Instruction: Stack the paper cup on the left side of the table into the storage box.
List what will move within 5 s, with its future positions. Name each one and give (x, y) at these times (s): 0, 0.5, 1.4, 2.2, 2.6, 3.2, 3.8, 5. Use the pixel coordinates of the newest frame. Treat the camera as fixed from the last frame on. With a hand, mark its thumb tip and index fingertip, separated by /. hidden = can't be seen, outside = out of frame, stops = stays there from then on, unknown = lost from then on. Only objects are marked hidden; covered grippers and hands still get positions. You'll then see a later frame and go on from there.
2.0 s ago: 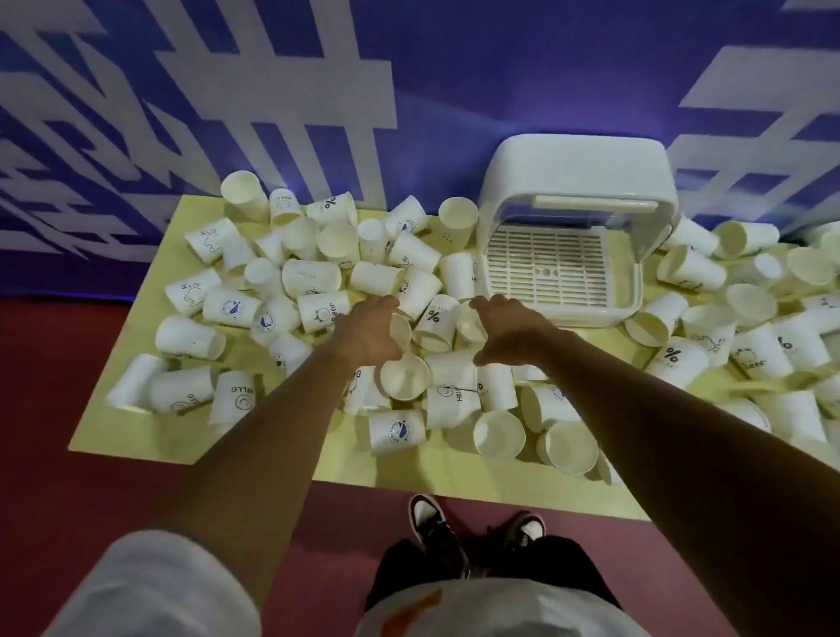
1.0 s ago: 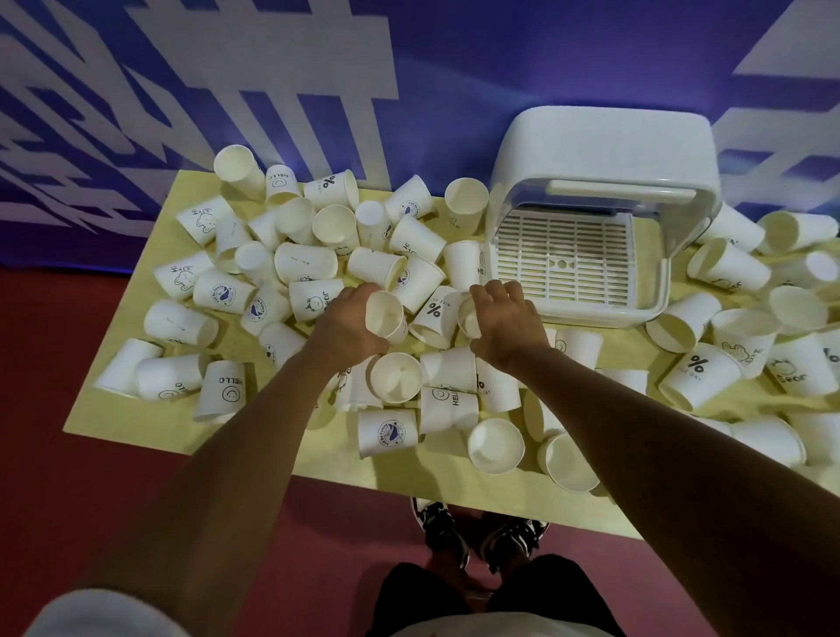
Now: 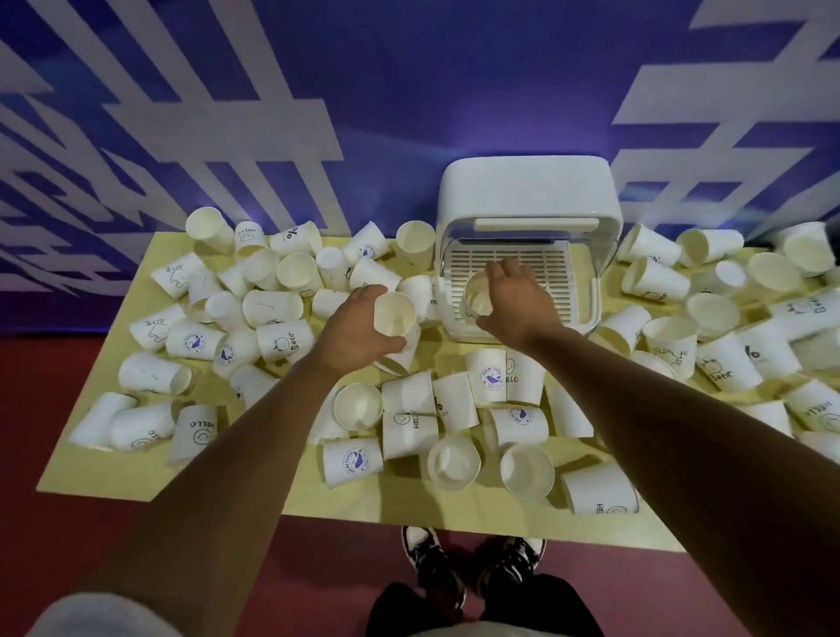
white paper cup: (480, 294) (473, 294) (465, 302) hidden hidden hidden hidden hidden
white paper cup: (394, 315) (397, 312) (412, 307) (460, 298) (478, 278) (471, 284) (469, 297) (475, 276)
left hand: (406, 341)/(383, 287) (409, 334)/(386, 285) (427, 326)/(401, 285) (472, 317)/(450, 278) (425, 357)/(397, 325) (413, 360)/(395, 323) (419, 347)/(388, 321) (417, 315)/(419, 320)
right hand: (480, 317)/(488, 270) (467, 315)/(483, 274) (459, 324)/(473, 283) (459, 330)/(478, 282) (468, 305)/(495, 261) (460, 309)/(488, 266) (474, 322)/(495, 285) (466, 304)/(491, 265)

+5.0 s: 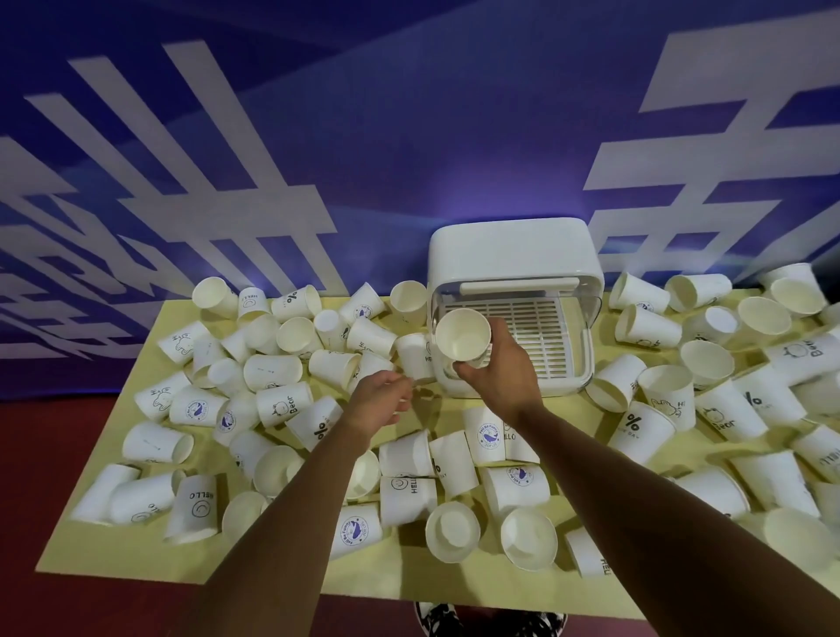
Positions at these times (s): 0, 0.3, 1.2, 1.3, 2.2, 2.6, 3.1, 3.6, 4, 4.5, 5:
white paper cup: (463, 338) (462, 339) (458, 357) (458, 357) (458, 357) (458, 357) hidden hidden hidden hidden hidden
white paper cup: (361, 475) (361, 475) (361, 475) (361, 475) (352, 453) (365, 423) (446, 342) (457, 344) (445, 352) hidden hidden
white paper cup: (278, 470) (278, 470) hidden hidden (286, 465) (286, 454) (325, 387) (371, 394) (370, 373) (427, 354) (459, 328)
left hand: (409, 378)/(412, 383) (394, 393)/(395, 393) (328, 454)/(317, 439) (316, 469)/(304, 447) (300, 487)/(271, 439) (300, 476)/(270, 432) (338, 414)/(303, 367) (382, 419)/(359, 366) (387, 390)/(359, 349) (440, 363)/(408, 324) (416, 401)/(392, 360)
right hand: (455, 367)/(478, 327) (449, 369)/(474, 334) (368, 451)/(382, 394) (354, 473)/(367, 409) (349, 480)/(350, 423) (354, 452)/(367, 392) (429, 369)/(451, 323) (446, 370)/(470, 328) (435, 368)/(448, 335) (421, 391)/(436, 347) (451, 360)/(473, 318)

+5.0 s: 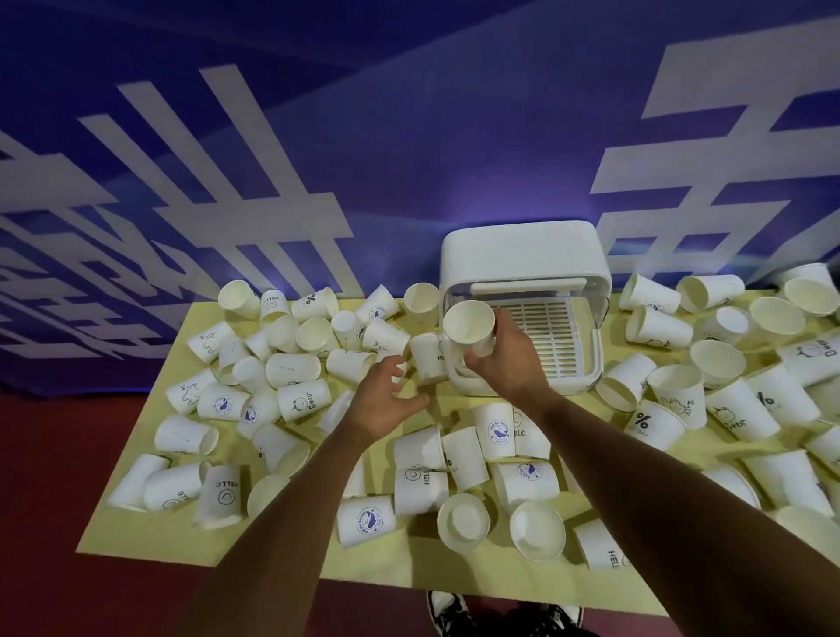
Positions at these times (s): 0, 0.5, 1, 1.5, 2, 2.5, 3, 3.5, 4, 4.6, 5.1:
white paper cup: (470, 327) (468, 345) (456, 354) (472, 349) (472, 349) (472, 349) (472, 349) hidden hidden hidden hidden
white paper cup: (419, 449) (419, 449) (419, 449) (419, 449) (419, 449) (413, 451) (415, 392) (474, 330) (466, 344) (462, 346) (467, 340)
paper cup with blue logo: (366, 519) (366, 519) (366, 519) (366, 519) (383, 513) (380, 501) (373, 455) (402, 396) (401, 389) (407, 369) (450, 367)
left hand: (428, 396)/(405, 358) (417, 410)/(396, 374) (416, 416)/(388, 379) (375, 506)/(347, 468) (388, 529)/(386, 478) (383, 515)/(384, 478) (381, 447)/(368, 421) (404, 391)/(387, 377) (393, 392)/(377, 377) (401, 393)/(382, 379) (445, 395)/(429, 374)
right hand: (462, 357)/(483, 317) (466, 365)/(485, 325) (448, 382)/(457, 337) (412, 448)/(404, 400) (429, 462)/(424, 424) (435, 454)/(418, 420) (416, 419)/(428, 374) (471, 356)/(496, 317) (469, 364)/(480, 314) (447, 356)/(463, 329) (452, 360)/(474, 340)

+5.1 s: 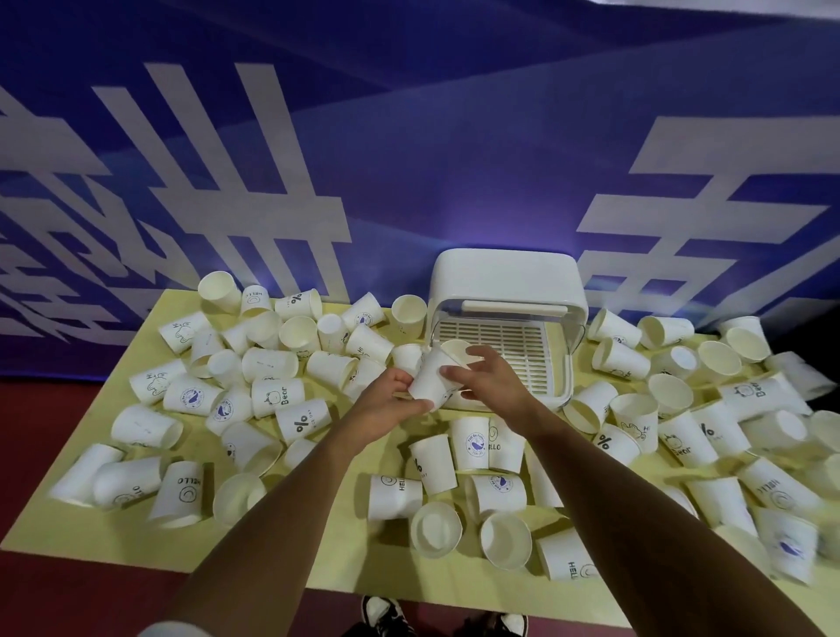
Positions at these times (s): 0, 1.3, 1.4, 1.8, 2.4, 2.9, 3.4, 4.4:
paper cup with blue logo: (437, 377) (444, 360) stops
white paper cup: (239, 499) (239, 499) (239, 499) (241, 497) (245, 494) (236, 485) (242, 476) (260, 470)
left hand: (433, 403)/(416, 381) (387, 414)/(368, 399) (375, 422)/(355, 409) (288, 446)/(268, 439) (267, 514)/(239, 460) (257, 498)/(238, 457) (260, 492)/(237, 446) (270, 489)/(240, 449)
right hand: (442, 370)/(462, 353) (432, 378)/(444, 335) (418, 387)/(429, 342) (361, 418)/(366, 369) (286, 451)/(291, 408) (305, 433)/(299, 407) (323, 431)/(311, 402) (317, 444)/(323, 409)

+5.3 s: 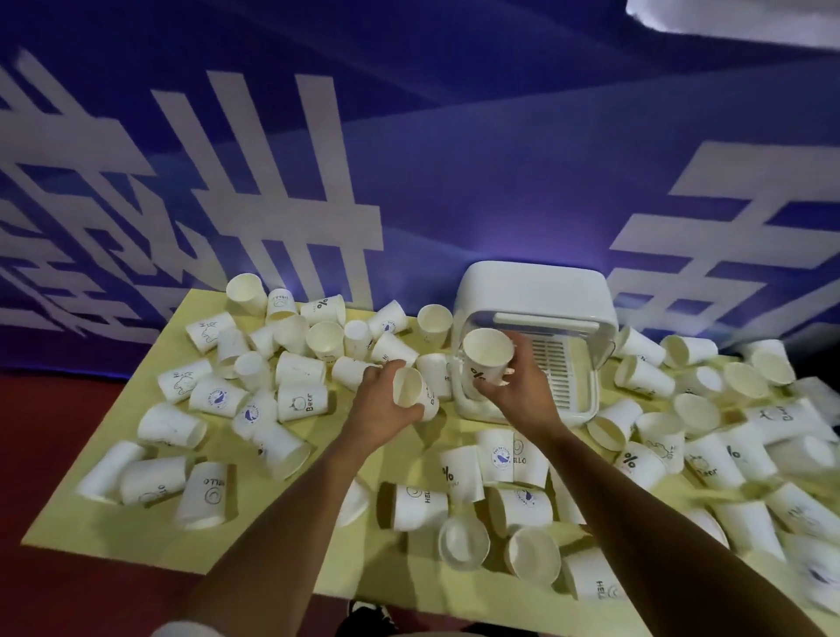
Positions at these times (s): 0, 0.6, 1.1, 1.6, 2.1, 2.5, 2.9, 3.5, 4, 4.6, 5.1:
white paper cup: (415, 393) (414, 400) (460, 381) (478, 379) (501, 344) (488, 364) stops
paper cup with blue logo: (281, 449) (281, 449) (281, 449) (281, 449) (281, 449) (281, 449) (281, 449) (281, 449) (273, 446) (286, 424) (411, 370)
paper cup with HELLO smiley: (203, 494) (203, 494) (203, 494) (203, 494) (203, 494) (203, 494) (203, 494) (203, 494) (208, 485) (229, 466) (350, 405)
left hand: (423, 408)/(402, 361) (425, 413)/(403, 368) (476, 383)/(444, 346) (493, 393)/(464, 353) (435, 407)/(413, 386) (422, 413)/(401, 392) (412, 412)/(392, 390) (253, 473)/(231, 463) (214, 499)/(175, 487) (238, 483)/(197, 469) (359, 423)/(325, 396)
right hand: (471, 381)/(498, 335) (480, 386)/(508, 332) (475, 412)/(487, 368) (480, 413)/(494, 370) (488, 369)/(510, 334) (478, 384)/(503, 348) (442, 390)/(457, 352) (300, 437)/(311, 395) (250, 471)/(283, 435) (275, 454)/(303, 412) (397, 385)/(432, 353)

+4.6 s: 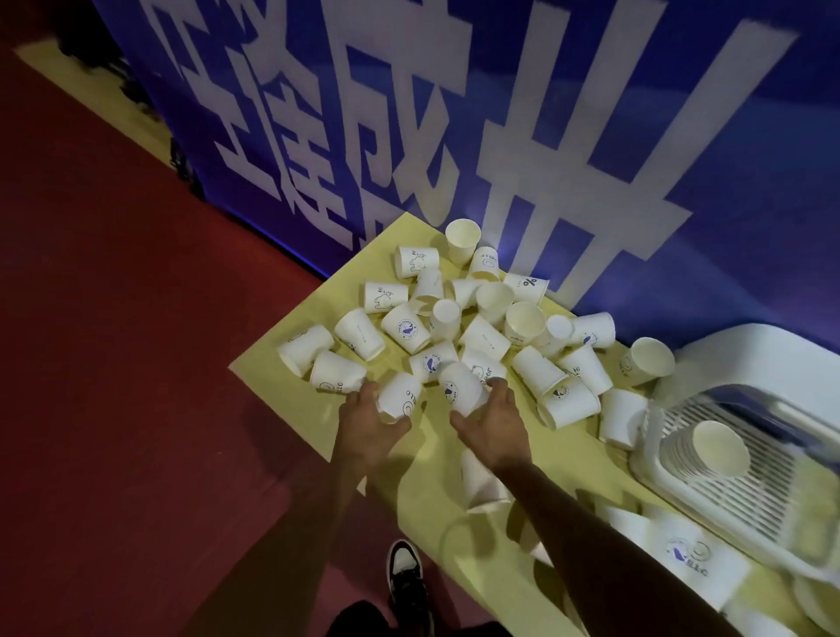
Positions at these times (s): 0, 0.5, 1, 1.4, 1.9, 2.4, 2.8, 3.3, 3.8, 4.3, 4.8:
paper cup with blue logo: (463, 387) (641, 413) (765, 463) (745, 454) (764, 462) hidden hidden hidden hidden hidden hidden
paper cup with HELLO smiley: (398, 397) (537, 405) (617, 440) (616, 440) (678, 452) (738, 459) (746, 436) (730, 450) (730, 451) (730, 451) hidden
left hand: (410, 421)/(376, 386) (557, 437)/(524, 386) (641, 463)/(606, 411) (644, 460)/(610, 407) (718, 467)/(678, 419) (731, 442)/(701, 436) (656, 445)/(646, 444) (652, 450)/(632, 438) (643, 457)/(614, 436) (411, 374)/(395, 364) (310, 357)/(294, 339)
right hand: (451, 414)/(487, 387) (625, 423)/(678, 409) (750, 479)/(812, 446) (723, 478)/(778, 439) (698, 496)/(717, 450) (746, 500)/(786, 463) (734, 461)/(785, 444) (731, 477)/(782, 455) (677, 474)/(702, 437) (472, 397)/(490, 360) (352, 384)/(366, 345)

